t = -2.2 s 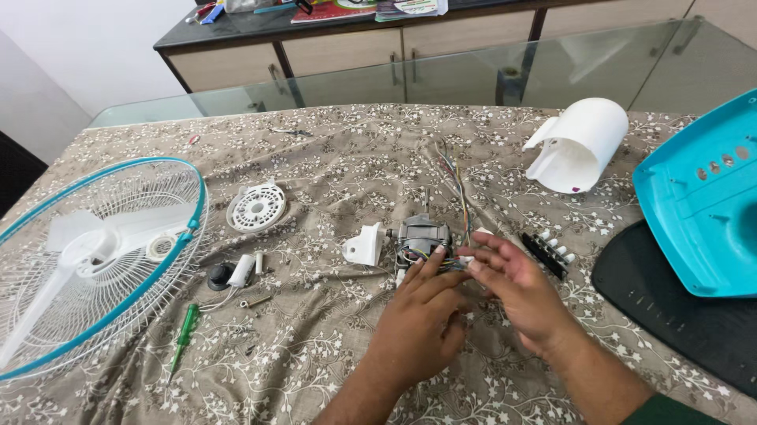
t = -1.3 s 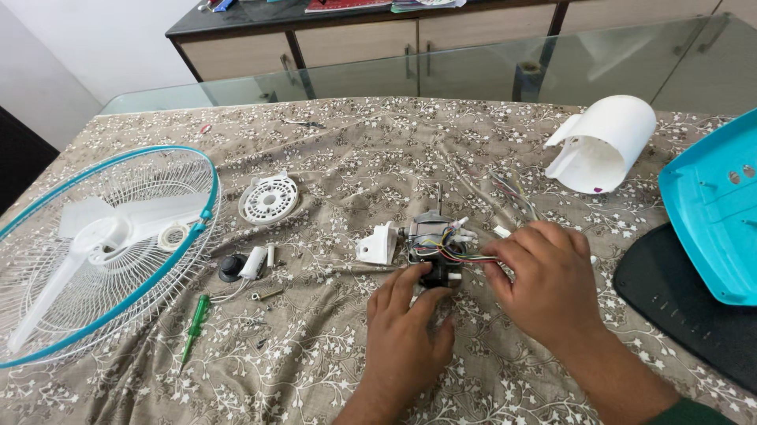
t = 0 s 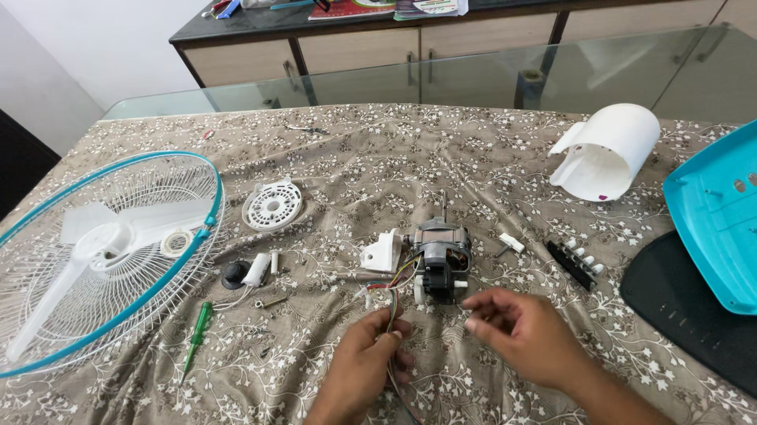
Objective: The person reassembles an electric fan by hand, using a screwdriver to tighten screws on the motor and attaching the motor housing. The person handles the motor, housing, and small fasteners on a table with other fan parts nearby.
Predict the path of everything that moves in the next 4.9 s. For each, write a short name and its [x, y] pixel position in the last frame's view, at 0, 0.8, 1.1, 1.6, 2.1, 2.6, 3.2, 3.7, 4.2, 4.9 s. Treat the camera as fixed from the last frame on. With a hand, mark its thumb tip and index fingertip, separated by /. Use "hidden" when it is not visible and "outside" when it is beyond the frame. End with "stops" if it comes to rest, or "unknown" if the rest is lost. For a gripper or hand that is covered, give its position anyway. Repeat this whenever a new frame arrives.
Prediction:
grey fan motor with wires and white bracket: [441, 254] [442, 249] [444, 249] [421, 243] [395, 256] [453, 293] [494, 346] [496, 337] [493, 344] [484, 319]
left hand: [399, 331]/[407, 313] [418, 263]/[469, 283] [433, 262]/[463, 275] [425, 274]/[428, 279] [403, 285]/[399, 292] [418, 302]/[420, 296] [458, 341]/[455, 327] [468, 321]/[456, 321] [457, 329]/[450, 334] [446, 298]/[449, 320]
right hand: [467, 325]/[468, 315] [500, 281]/[495, 272] [502, 277]/[497, 267] [505, 272]/[500, 263] [499, 276]/[494, 269] [556, 251]/[516, 243] [548, 291]/[499, 272] [532, 275]/[508, 264] [533, 284]/[509, 262] [580, 244]/[508, 243]

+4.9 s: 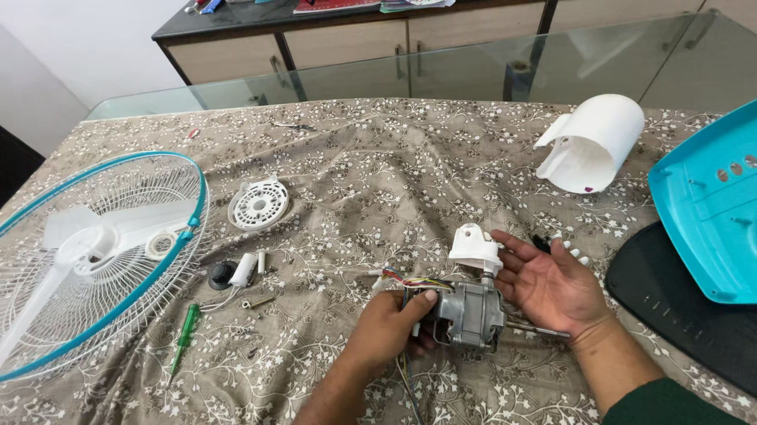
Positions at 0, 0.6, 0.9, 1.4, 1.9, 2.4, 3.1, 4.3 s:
grey fan motor with wires and white bracket: [468, 314] [466, 307] [466, 307] [466, 307] [466, 307] [467, 308] [460, 315] [396, 247]
left hand: [429, 294]/[433, 316] [367, 269]/[374, 280] [372, 254]/[369, 241] [358, 239]/[355, 235] [319, 251]/[298, 231] [420, 289]/[431, 321] [430, 290]/[429, 294] [365, 219]/[373, 243]
right hand: [560, 237]/[491, 237] [545, 236]/[494, 236] [543, 236]/[496, 236] [540, 234]/[496, 234] [539, 232]/[493, 233] [542, 238]/[497, 235] [551, 238]/[495, 233] [486, 285]/[477, 270]

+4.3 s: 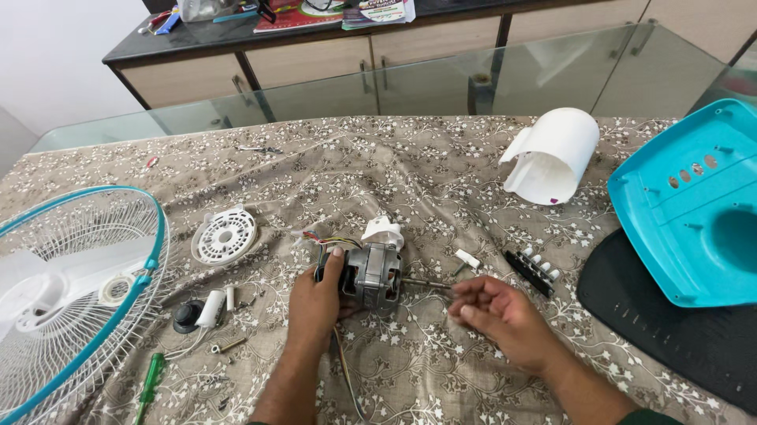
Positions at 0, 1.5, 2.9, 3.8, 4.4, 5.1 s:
black switch block with white push buttons: [532, 270] [514, 308] [500, 338] [431, 360] [418, 359] [420, 365]
left hand: [336, 252]/[348, 275] [496, 349]/[464, 287] [487, 368]/[479, 314] [413, 395]/[411, 351] [407, 383]/[412, 341] [416, 382]/[405, 340]
right hand: [465, 311]/[454, 295] [538, 333]/[534, 295] [519, 376]/[510, 315] [469, 368]/[452, 340] [438, 354]/[429, 344] [433, 379]/[429, 342]

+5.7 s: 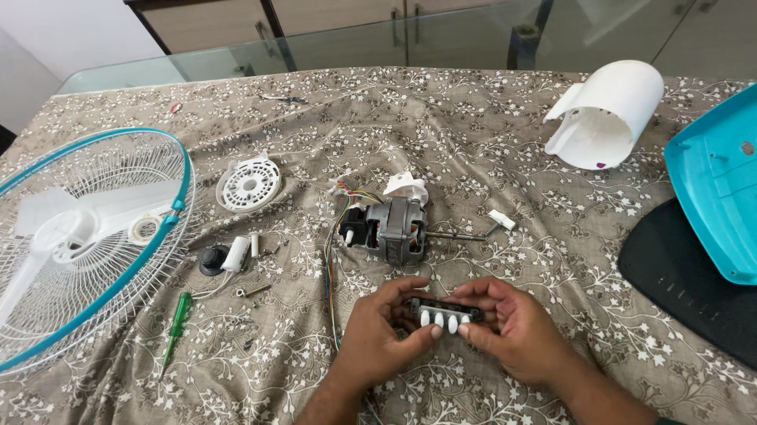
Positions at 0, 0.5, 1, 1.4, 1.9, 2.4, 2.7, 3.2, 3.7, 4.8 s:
black switch block with white push buttons: [445, 315] [460, 319] [548, 298] [635, 268] [664, 254] [659, 260] stops
left hand: [435, 332]/[425, 283] [449, 328]/[443, 290] [547, 319]/[534, 281] [585, 304]/[570, 247] [565, 290]/[553, 238] [500, 296]/[493, 255] [404, 293]/[405, 271] [315, 331]/[340, 313] [353, 311]/[353, 298] [467, 294]/[463, 280]
right hand: [465, 332]/[458, 295] [476, 345]/[466, 307] [557, 314]/[553, 285] [634, 283]/[647, 265] [651, 267]/[680, 243] [589, 259]/[610, 233] [509, 274]/[519, 250] [443, 312]/[445, 282] [452, 327]/[453, 297] [568, 280]/[564, 277]

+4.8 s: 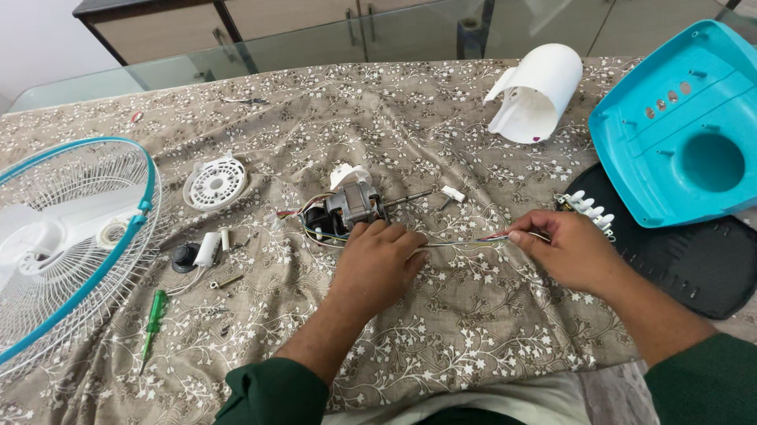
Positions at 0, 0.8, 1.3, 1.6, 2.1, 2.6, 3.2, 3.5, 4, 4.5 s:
left hand: [423, 257]/[419, 246] [313, 287]/[304, 281] [263, 227]/[266, 214] [264, 272]/[292, 257] [333, 247]/[318, 199] [384, 251]/[325, 218] [350, 260]/[333, 216] [316, 241]/[329, 194] [335, 245]/[325, 184] [341, 251]/[313, 191]
right hand: [513, 239]/[511, 238] [471, 238]/[477, 235] [443, 259]/[453, 249] [444, 264]/[450, 253] [446, 265]/[452, 250] [441, 270]/[449, 252] [440, 269]/[450, 251] [441, 270]/[451, 252] [502, 171]/[522, 143] [518, 148]/[559, 107]

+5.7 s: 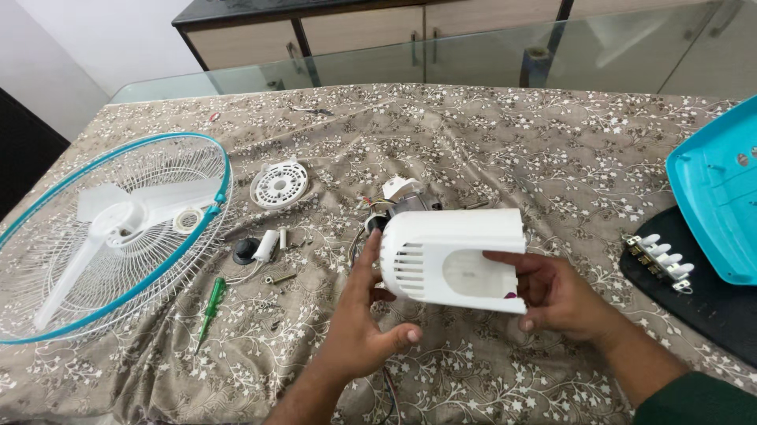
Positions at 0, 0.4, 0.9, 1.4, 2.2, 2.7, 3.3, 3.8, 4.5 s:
grey fan motor with wires and white bracket: [405, 207] [405, 207] [405, 207] [405, 207] [409, 222] [397, 224] [405, 224] stops
white plastic motor housing: [454, 260] [472, 269] [492, 263] [499, 257] [515, 250] [510, 239] [506, 221] [526, 202] [515, 208]
left hand: [428, 330]/[371, 232] [445, 311]/[397, 223] [373, 319]/[390, 293] [345, 329]/[355, 321] [378, 260]/[380, 259] [369, 286]/[374, 298] [467, 372]/[469, 378] [324, 287]/[321, 286] [226, 279]/[208, 282]
right hand: [528, 325]/[496, 263] [569, 297]/[512, 250] [515, 285]/[509, 247] [521, 273]/[507, 260] [541, 265]/[517, 249] [530, 275]/[520, 244] [541, 254]/[522, 230] [526, 251]/[558, 210] [520, 257]/[548, 216]

